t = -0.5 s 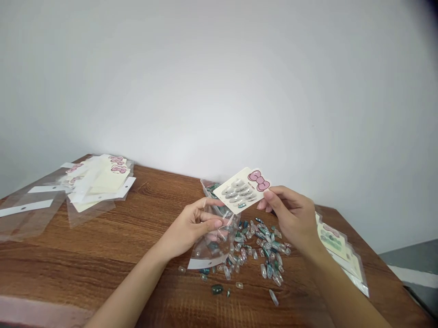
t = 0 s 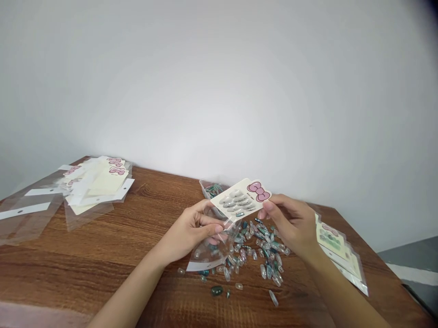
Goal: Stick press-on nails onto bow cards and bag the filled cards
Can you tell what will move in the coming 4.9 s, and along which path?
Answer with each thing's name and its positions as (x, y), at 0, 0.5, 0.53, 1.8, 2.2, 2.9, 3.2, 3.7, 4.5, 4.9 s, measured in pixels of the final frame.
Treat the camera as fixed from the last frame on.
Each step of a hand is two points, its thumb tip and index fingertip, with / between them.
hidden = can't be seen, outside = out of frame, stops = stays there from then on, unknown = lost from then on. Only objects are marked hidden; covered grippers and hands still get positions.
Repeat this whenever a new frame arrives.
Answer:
bow card filled with silver nails: (240, 200) (237, 207) (237, 207) (231, 214) (229, 210) (224, 206) (222, 205) (221, 204) (224, 208) (224, 211)
clear bag with white header: (211, 243) (211, 246) (211, 246) (210, 252) (211, 253) (210, 255) (210, 257) stops
left hand: (226, 226)/(225, 209) (228, 231)/(228, 209) (228, 231)/(228, 209) (228, 235)/(229, 210) (228, 235)/(228, 213) (223, 230)/(227, 211) (222, 228)/(226, 208) (222, 228)/(225, 210) (226, 233)/(227, 213) (227, 233)/(228, 211)
right hand: (265, 202)/(261, 214) (262, 206)/(262, 217) (261, 206)/(262, 217) (253, 208)/(255, 218) (250, 201)/(250, 211) (241, 208)/(238, 196) (231, 212)/(231, 189) (230, 212)/(229, 189) (225, 215)/(230, 188) (225, 220)/(233, 193)

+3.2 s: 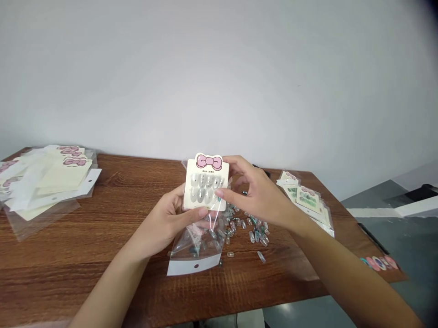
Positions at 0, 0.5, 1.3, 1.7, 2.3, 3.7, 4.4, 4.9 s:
bow card filled with silver nails: (206, 185) (205, 184) (208, 187) (210, 191) (212, 190) (226, 207) (230, 201) (231, 198)
clear bag with white header: (198, 241) (197, 241) (198, 243) (198, 243) (200, 240) (211, 243) stops
left hand: (208, 210)/(212, 187) (208, 210)/(211, 189) (213, 214)/(213, 192) (214, 214)/(214, 189) (215, 215)/(218, 190) (216, 232)/(224, 207) (220, 233)/(224, 205) (219, 234)/(222, 205)
right hand: (217, 191)/(215, 165) (216, 191)/(213, 166) (211, 195)/(214, 164) (212, 201)/(218, 170) (215, 206)/(222, 154) (241, 200)/(236, 180) (246, 192)/(248, 182) (247, 192)/(252, 182)

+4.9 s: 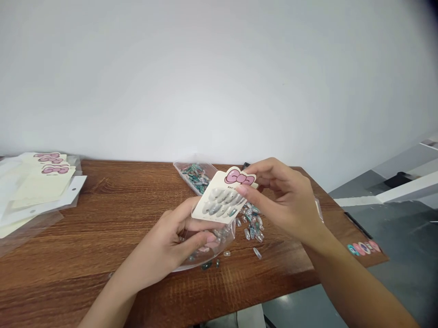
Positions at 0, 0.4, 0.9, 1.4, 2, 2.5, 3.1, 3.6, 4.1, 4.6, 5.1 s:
bow card filled with silver nails: (223, 198) (225, 198) (220, 205) (215, 216) (207, 234) (201, 235) (197, 240) (197, 225) (207, 223) (224, 223) (225, 228)
clear bag with white header: (205, 244) (206, 244) (208, 242) (203, 242) (201, 243) (198, 242) (194, 247) (197, 234) (207, 231) (224, 230) (227, 237)
left hand: (214, 234)/(215, 205) (213, 235)/(214, 204) (213, 237)/(214, 201) (216, 234)/(215, 199) (212, 227)/(208, 191) (208, 217)/(204, 186) (207, 215)/(205, 187) (196, 197)/(200, 188) (201, 202)/(211, 204) (206, 203)/(205, 198) (204, 204)/(208, 202)
right hand: (239, 190)/(243, 181) (242, 190)/(246, 182) (235, 194)/(238, 186) (228, 198)/(227, 197) (222, 210)/(220, 222) (216, 213)/(205, 206) (212, 220)/(202, 218) (213, 202)/(213, 204) (220, 201)/(215, 193) (233, 198)/(228, 196) (233, 201)/(227, 198)

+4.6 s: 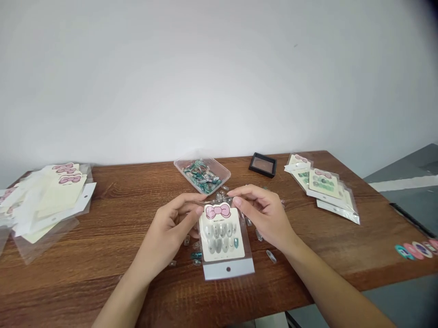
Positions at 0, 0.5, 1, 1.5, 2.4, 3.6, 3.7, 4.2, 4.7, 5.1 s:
bow card filled with silver nails: (221, 232) (222, 239) (230, 250) (234, 261) (216, 241) (323, 178) stops
clear bag with white header: (223, 240) (225, 250) (234, 264) (239, 275) (216, 252) (321, 176) stops
left hand: (202, 207)/(205, 200) (200, 208)/(205, 206) (200, 216)/(207, 221) (201, 227)/(210, 233) (208, 210)/(199, 209) (167, 193)/(177, 215) (151, 192)/(164, 223) (97, 200)/(86, 192) (94, 207)/(84, 200) (85, 201)/(72, 192)
right hand: (234, 200)/(229, 197) (235, 203)/(228, 200) (240, 206)/(236, 213) (247, 209)/(239, 221) (226, 213)/(225, 197) (256, 175)/(247, 185) (252, 178)/(245, 187) (242, 182)/(239, 181) (238, 188)/(236, 190) (236, 189)/(234, 190)

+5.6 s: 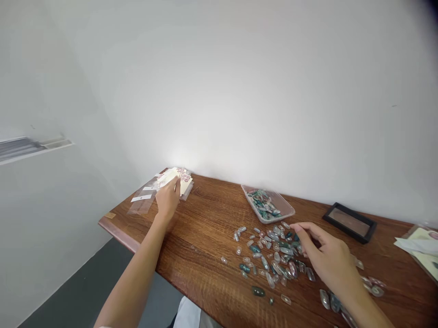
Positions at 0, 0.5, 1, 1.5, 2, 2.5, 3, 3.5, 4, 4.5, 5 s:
blank cream card with pink bow: (170, 181) (270, 208) (279, 221) (269, 225) (266, 227) (275, 218) (275, 218) (270, 230) (247, 206) stops
clear bag with white header: (170, 185) (267, 218) (274, 229) (270, 235) (257, 214) (215, 189) (219, 202) stops
left hand: (182, 186)/(178, 179) (259, 235)/(272, 222) (270, 247)/(285, 236) (271, 247)/(283, 237) (249, 203)/(255, 210) (208, 181)/(210, 178) (218, 196)/(210, 184) (258, 220)/(272, 231) (239, 198)/(253, 197) (238, 193)/(249, 190) (239, 193)/(250, 191)
right hand: (294, 228)/(293, 232) (291, 234)/(279, 219) (287, 235)/(274, 234) (271, 240)/(270, 255) (273, 240)/(269, 260) (282, 237)/(275, 252) (282, 236)/(276, 250) (285, 247)/(287, 269) (274, 256)/(270, 259) (272, 279)/(268, 271) (267, 274)/(260, 266)

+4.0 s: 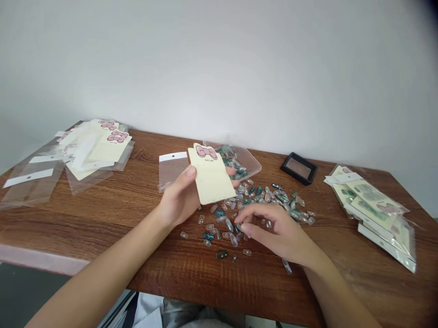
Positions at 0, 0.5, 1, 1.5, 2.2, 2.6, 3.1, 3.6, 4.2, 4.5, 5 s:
blank cream card with pink bow: (211, 174) (207, 169) stops
left hand: (199, 166)/(221, 160) (196, 157)/(214, 149) (199, 156)/(216, 150) (200, 157)/(215, 151) (198, 157)/(211, 145) (198, 157)/(212, 145) (195, 154)/(212, 146) (198, 156)/(216, 151) (199, 156)/(214, 150) stops
right hand: (243, 226)/(238, 227) (237, 238)/(233, 233) (232, 236)/(225, 230) (237, 213)/(235, 215) (235, 225)/(231, 216) (235, 222)/(232, 218) (236, 222)/(234, 217) (244, 204)/(239, 201) (250, 202)/(239, 200) (250, 202)/(245, 196) (242, 208)/(246, 207)

